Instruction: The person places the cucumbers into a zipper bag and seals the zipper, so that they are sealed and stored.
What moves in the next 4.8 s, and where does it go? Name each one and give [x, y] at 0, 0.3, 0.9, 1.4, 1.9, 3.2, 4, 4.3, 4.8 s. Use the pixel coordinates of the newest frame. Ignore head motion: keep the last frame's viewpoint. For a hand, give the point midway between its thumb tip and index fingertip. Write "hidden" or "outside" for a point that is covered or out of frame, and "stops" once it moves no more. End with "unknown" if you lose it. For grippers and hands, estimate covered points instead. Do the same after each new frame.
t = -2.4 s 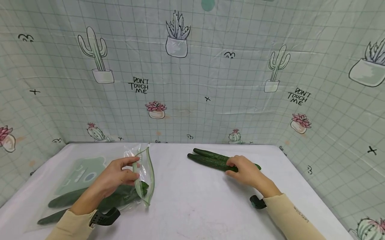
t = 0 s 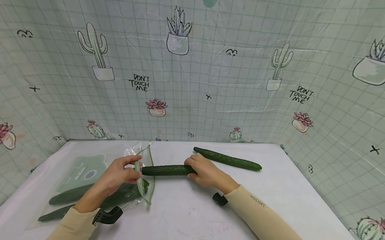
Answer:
dark green cucumber: [175, 170] [160, 171] [145, 173] [145, 174] [148, 172] [119, 177] [120, 176] [117, 177] [108, 178]
right hand: [188, 170] [176, 170] [161, 171] [164, 171] [177, 171] [158, 174] [161, 174] [159, 175] [151, 178]

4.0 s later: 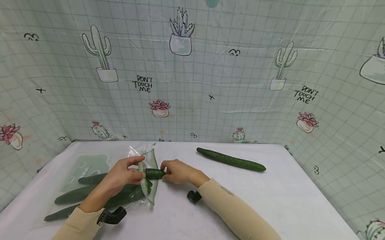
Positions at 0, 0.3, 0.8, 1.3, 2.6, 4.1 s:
dark green cucumber: [123, 177] [121, 177] [112, 178] [109, 179] stops
right hand: [164, 174] [162, 176] [154, 178] [151, 179] [185, 167] [239, 160]

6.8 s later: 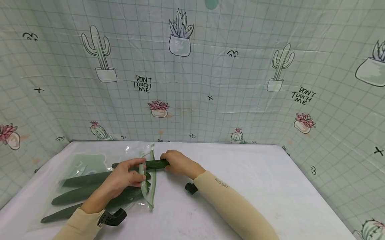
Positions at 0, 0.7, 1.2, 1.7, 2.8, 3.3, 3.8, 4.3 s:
dark green cucumber: [146, 165] [145, 167] [146, 167] [131, 167] [122, 168] [112, 168] stops
right hand: [166, 164] [173, 166] [177, 164] [164, 163] [159, 168] [149, 172] [150, 170] [155, 151]

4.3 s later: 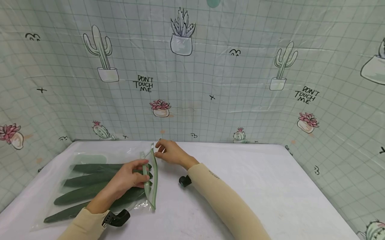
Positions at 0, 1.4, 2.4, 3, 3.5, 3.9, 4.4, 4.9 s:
left hand: [151, 167] [138, 150] [149, 141] stops
right hand: [157, 151] [151, 146] [155, 148] [155, 148] [155, 148] [155, 149] [155, 152] [156, 163]

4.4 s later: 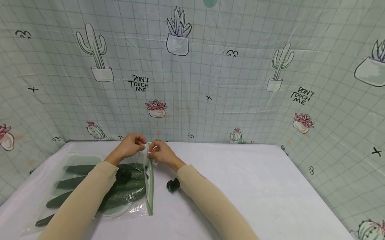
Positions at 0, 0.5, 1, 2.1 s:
right hand: [151, 153] [153, 164] [153, 176] [150, 201]

